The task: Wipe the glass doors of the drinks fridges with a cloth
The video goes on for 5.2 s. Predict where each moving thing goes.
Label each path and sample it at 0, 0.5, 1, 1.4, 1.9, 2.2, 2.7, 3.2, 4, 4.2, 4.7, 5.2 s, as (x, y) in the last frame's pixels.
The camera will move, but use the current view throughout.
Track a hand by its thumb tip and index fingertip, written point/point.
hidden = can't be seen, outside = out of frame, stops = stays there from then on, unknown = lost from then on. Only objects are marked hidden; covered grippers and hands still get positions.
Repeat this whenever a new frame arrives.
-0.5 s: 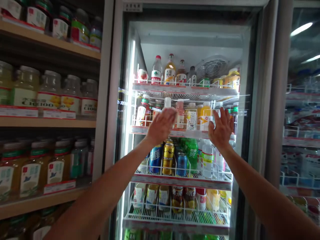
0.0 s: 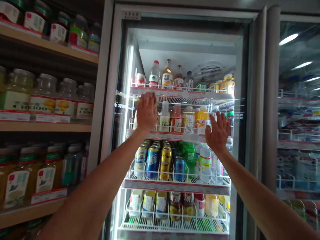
small white cloth: (150, 101) (160, 103) (176, 118) (165, 107) (185, 118) (156, 96) (177, 110) (181, 116) (165, 121) (157, 121) (143, 117) (148, 117)
left hand: (163, 113)/(163, 103) (170, 115)/(172, 103) (171, 125)/(175, 114) (167, 118)/(168, 106) (180, 123)/(183, 112) (165, 107)/(166, 95) (176, 117)/(180, 108) (175, 120)/(181, 112) (163, 131)/(169, 122) (158, 134)/(165, 126) (153, 133)/(159, 122) (154, 132)/(159, 120)

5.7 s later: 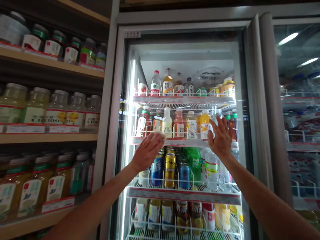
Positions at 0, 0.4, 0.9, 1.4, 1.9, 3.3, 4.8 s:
small white cloth: (158, 139) (173, 146) (168, 127) (151, 115) (139, 111) (158, 129) (237, 108)
left hand: (151, 143)/(157, 133) (163, 149)/(172, 140) (164, 134)/(170, 125) (157, 126)/(162, 117) (152, 124)/(153, 113) (160, 143)/(157, 125) (146, 134)/(143, 121)
right hand: (209, 131)/(210, 119) (209, 131)/(209, 119) (209, 131)/(209, 120) (208, 131)/(209, 120) (209, 131)/(210, 120) (158, 129)/(162, 117) (221, 110)/(225, 99)

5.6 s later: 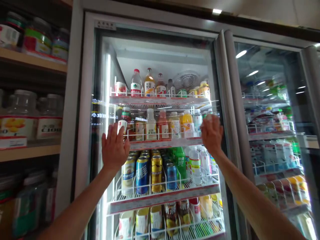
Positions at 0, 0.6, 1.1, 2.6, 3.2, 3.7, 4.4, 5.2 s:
small white cloth: (210, 124) (186, 134) (172, 144) (199, 144) (155, 161) (144, 156) (111, 145) (143, 128)
left hand: (128, 140)/(123, 125) (129, 160)/(124, 146) unknown
right hand: (200, 128)/(199, 119) (182, 140)/(181, 129) (175, 152)/(171, 141) (184, 149)/(187, 137) (157, 173)/(151, 162) (148, 162)/(136, 153) (113, 161)/(101, 152) (141, 142)/(132, 134)

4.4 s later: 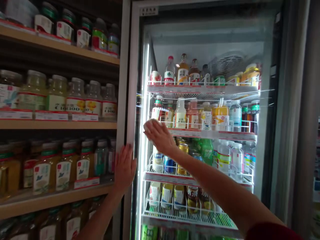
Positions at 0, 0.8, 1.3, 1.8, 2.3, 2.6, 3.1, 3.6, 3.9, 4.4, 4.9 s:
small white cloth: (151, 127) (179, 116) (205, 111) (258, 107) (233, 102) (189, 123) (235, 139) (248, 154) (243, 154) (231, 161) (187, 163)
left hand: (134, 159)/(133, 147) (157, 127)/(155, 116) (160, 122)/(156, 110) (161, 123)/(156, 109) (161, 123)/(156, 109) (161, 123)/(155, 109) (170, 147)/(169, 134) (173, 157)/(173, 145) (174, 160)/(174, 149) stops
right hand: (152, 140)/(145, 132) (176, 128)/(169, 120) (208, 121)/(200, 112) (245, 112)/(248, 101) (220, 108)/(219, 97) (188, 133)/(182, 125) (221, 145)/(219, 135) (231, 158)/(236, 147) (225, 158)/(225, 147) (221, 167)/(223, 156) (192, 171)/(186, 161)

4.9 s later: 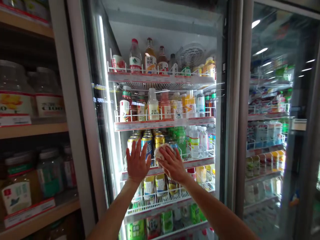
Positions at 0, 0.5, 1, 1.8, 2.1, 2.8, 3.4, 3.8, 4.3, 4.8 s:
small white cloth: (163, 154) (174, 133) (168, 121) (163, 117) (141, 145) (129, 175) (169, 131) (179, 131) (181, 148) (214, 129)
left hand: (150, 155)/(147, 143) (137, 154)/(135, 142) (131, 152)/(127, 141) (131, 152)/(127, 140) (114, 166)/(115, 153) (109, 171)/(106, 157) (141, 152)/(139, 139) stops
right hand: (168, 160)/(162, 152) (169, 142)/(164, 134) (161, 139)/(157, 130) (160, 133)/(156, 121) (141, 157)/(131, 150) (132, 177)/(119, 176) (167, 146)/(162, 136) (175, 143)/(171, 134) (186, 149)/(179, 143) (207, 134)/(208, 124)

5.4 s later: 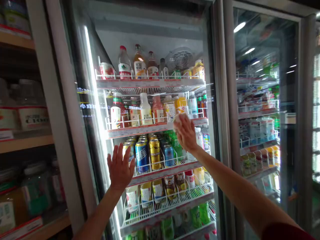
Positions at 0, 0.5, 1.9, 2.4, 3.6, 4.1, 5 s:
small white cloth: (181, 123) (179, 111) (152, 81) (90, 112) (168, 103) (182, 103) (179, 108)
left hand: (134, 159)/(131, 148) (122, 132)/(114, 118) (105, 140)/(100, 126) (70, 136)/(60, 121) unknown
right hand: (183, 129)/(178, 119) (179, 119)/(173, 109) (147, 95)/(144, 81) (95, 117)/(79, 111) (171, 109)/(165, 99) (179, 113)/(174, 102) (173, 120)/(172, 107)

